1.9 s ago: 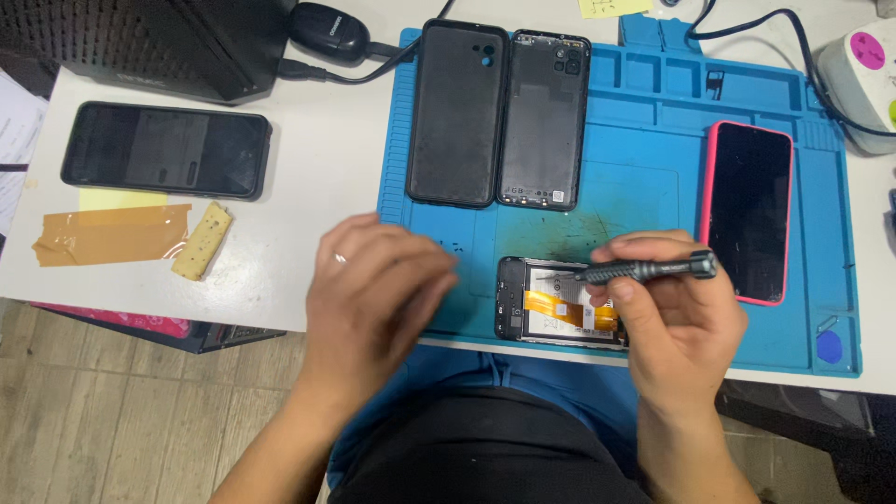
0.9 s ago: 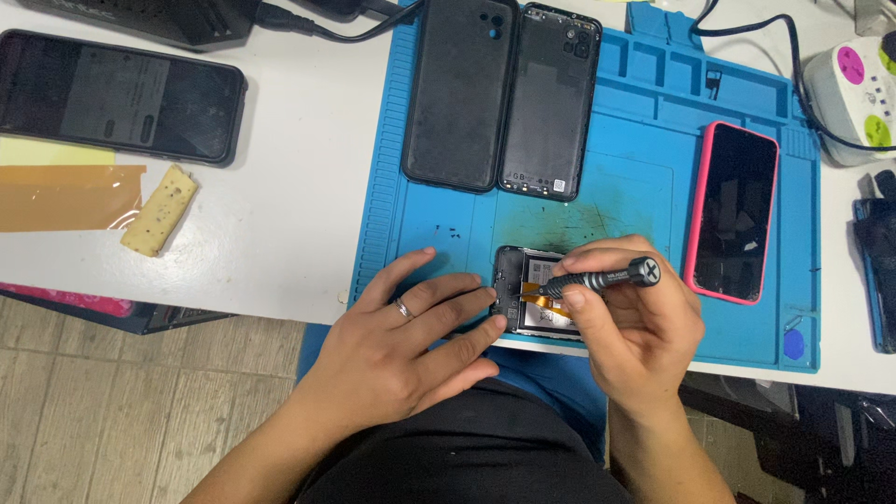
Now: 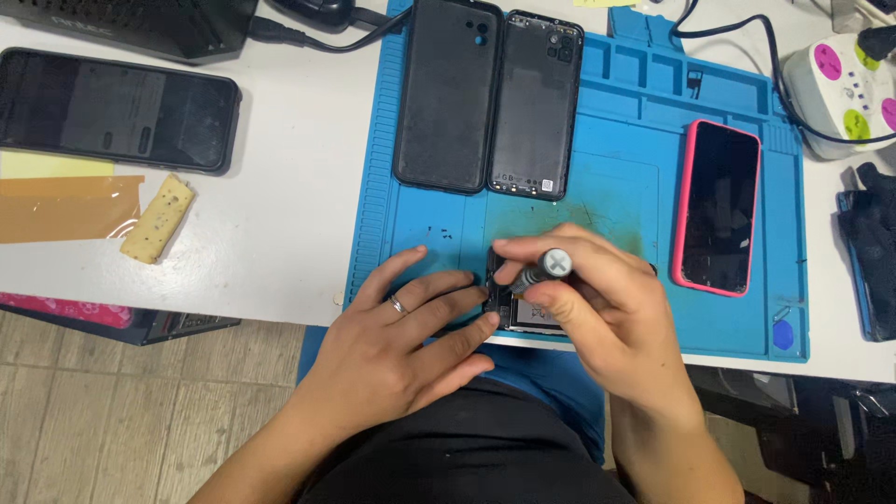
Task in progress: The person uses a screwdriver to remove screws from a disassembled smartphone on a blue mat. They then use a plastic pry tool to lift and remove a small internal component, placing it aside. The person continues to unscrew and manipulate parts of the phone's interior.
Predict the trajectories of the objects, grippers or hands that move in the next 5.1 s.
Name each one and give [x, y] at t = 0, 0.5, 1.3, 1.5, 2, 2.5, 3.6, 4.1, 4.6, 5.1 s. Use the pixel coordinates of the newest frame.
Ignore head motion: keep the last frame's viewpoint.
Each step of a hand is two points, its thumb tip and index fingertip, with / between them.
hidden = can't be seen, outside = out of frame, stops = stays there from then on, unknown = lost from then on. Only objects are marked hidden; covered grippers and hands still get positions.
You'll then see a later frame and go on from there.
dark metal precision screwdriver: [533, 274] [546, 280] [549, 267] [552, 278] [553, 270] [568, 277] [589, 264] [562, 245] [589, 264] [598, 285]
right hand: [532, 279]/[500, 254] [540, 290]/[514, 279] [535, 284]/[566, 248] [521, 298]/[559, 261] [535, 288]/[549, 272] [544, 281]/[573, 271] [572, 267]/[579, 256] [558, 240]/[557, 233] [570, 263]/[579, 257] [587, 283]/[592, 275]

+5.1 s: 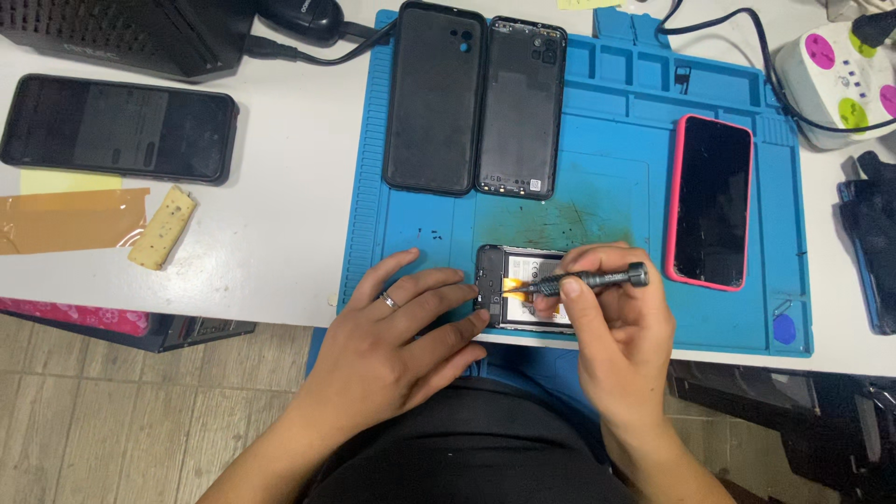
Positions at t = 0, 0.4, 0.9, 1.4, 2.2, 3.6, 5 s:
dark metal precision screwdriver: [581, 281] [587, 286] [582, 299] [577, 312] [512, 222] [623, 221] [638, 234]
left hand: [486, 347]/[484, 323] [488, 348]/[486, 321] [487, 321]/[483, 306] [487, 322]/[483, 307] [487, 322]/[485, 305] [451, 266]/[454, 261] [420, 229]/[425, 223]
right hand: [570, 280]/[576, 271] [573, 286]/[584, 275] [572, 298]/[582, 288] [564, 312]/[576, 300] [507, 214]/[507, 225] [624, 220]/[606, 213] [646, 230]/[629, 222]

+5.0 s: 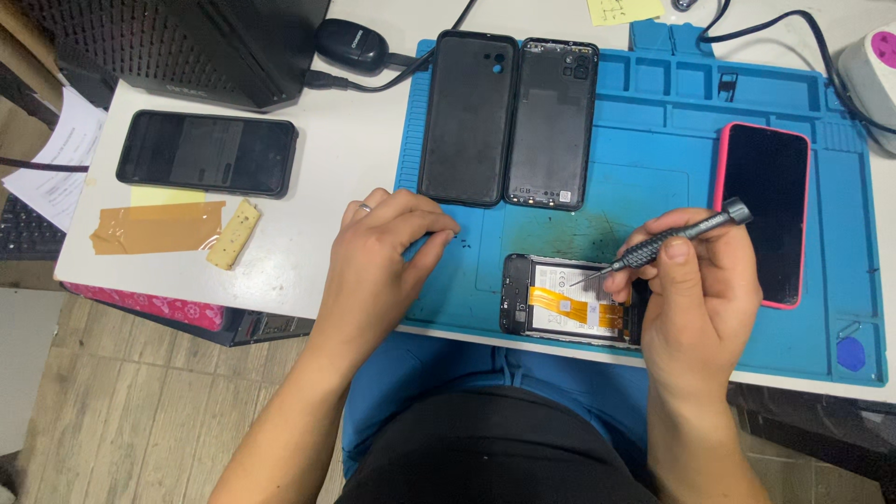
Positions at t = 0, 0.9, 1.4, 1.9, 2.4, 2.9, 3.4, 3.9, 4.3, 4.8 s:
dark metal precision screwdriver: [668, 241] [571, 284] [557, 295] [539, 309] [533, 310] [523, 309] [531, 301] [549, 304] [592, 304] [581, 305]
left hand: [451, 235]/[456, 229] [480, 302]/[495, 291] [480, 300]/[490, 287] [479, 302]/[491, 294] [480, 303]/[490, 290] [482, 304]/[489, 297] [482, 301]/[492, 292] [492, 324]/[490, 311] stops
right hand: [675, 237]/[659, 229] [565, 287]/[560, 271] [545, 304]/[543, 287] [532, 317]/[515, 290] [524, 317]/[507, 293] [520, 317]/[501, 301] [535, 305]/[515, 303] [529, 313]/[524, 303] [561, 312]/[570, 292] [553, 310]/[560, 292]

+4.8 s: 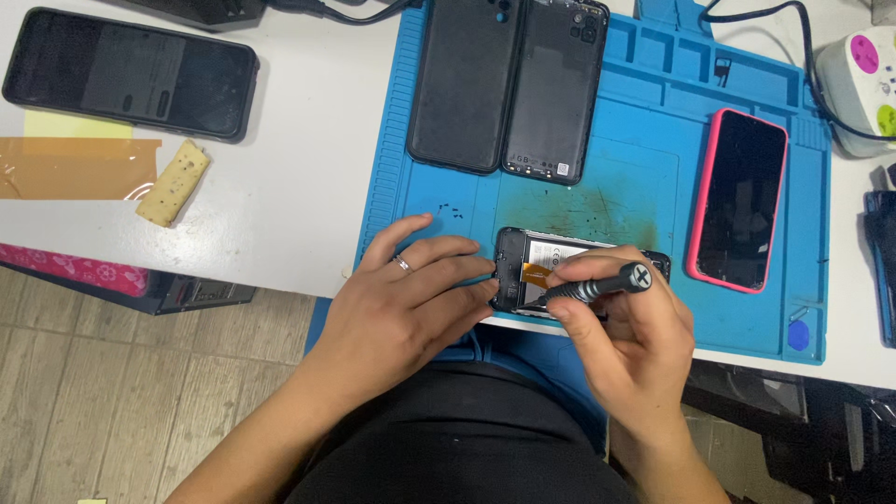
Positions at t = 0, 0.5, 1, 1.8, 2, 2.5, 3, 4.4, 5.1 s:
dark metal precision screwdriver: [589, 288] [571, 316] [565, 312] [568, 305] [569, 300] [573, 303] [566, 302] [593, 305] [636, 315]
left hand: [493, 303]/[493, 293] [488, 307]/[492, 294] [490, 309]/[487, 293] [488, 305]/[489, 291] [489, 307]/[485, 296] [488, 307]/[486, 294] [489, 308]/[488, 295] [495, 311]/[494, 292] [519, 310]/[524, 305]
right hand: [559, 293]/[567, 274] [552, 329]/[508, 290] [572, 317]/[534, 309] [563, 312]/[544, 304] [577, 308]/[534, 288] [580, 318]/[546, 288] [543, 312]/[572, 278] [546, 301]/[553, 274] [613, 317]/[624, 308]

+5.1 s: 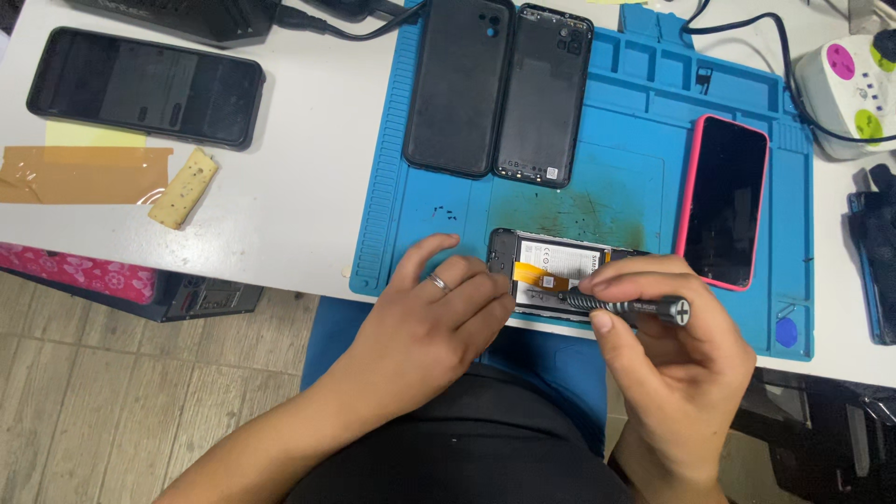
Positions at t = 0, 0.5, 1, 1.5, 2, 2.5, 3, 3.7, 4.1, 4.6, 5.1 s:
dark metal precision screwdriver: [616, 305] [672, 313] [692, 303] [674, 272] [619, 290] [594, 298] [566, 299] [556, 294] [535, 299] [526, 285] [572, 297]
left hand: [508, 305]/[512, 300] [525, 314]/[510, 310] [431, 201]/[434, 206] [428, 198]/[431, 199] [450, 242]/[453, 235] [488, 295]/[492, 293] [483, 296]/[482, 300] [479, 299]/[480, 298] [480, 302]/[479, 298] stops
right hand: [595, 308]/[605, 298] [646, 314]/[661, 305] [666, 303]/[685, 291] [652, 267]/[671, 266] [613, 290]/[623, 278] [580, 301]/[592, 286] [546, 303]/[558, 286] [554, 301]/[545, 278] [528, 314]/[504, 268] [543, 289]/[511, 279] [575, 296]/[558, 288]

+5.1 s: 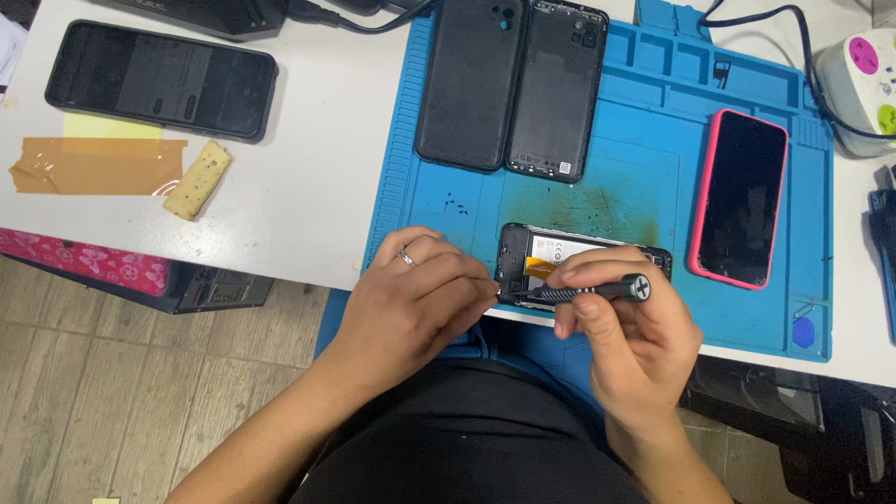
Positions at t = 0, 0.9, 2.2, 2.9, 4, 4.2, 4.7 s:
dark metal precision screwdriver: [587, 291] [576, 256] [580, 259] [518, 229] [536, 227] stops
right hand: [590, 290]/[573, 282] [581, 256]/[565, 247] [580, 257]/[563, 252] [515, 218]/[507, 230] [537, 214]/[523, 229] stops

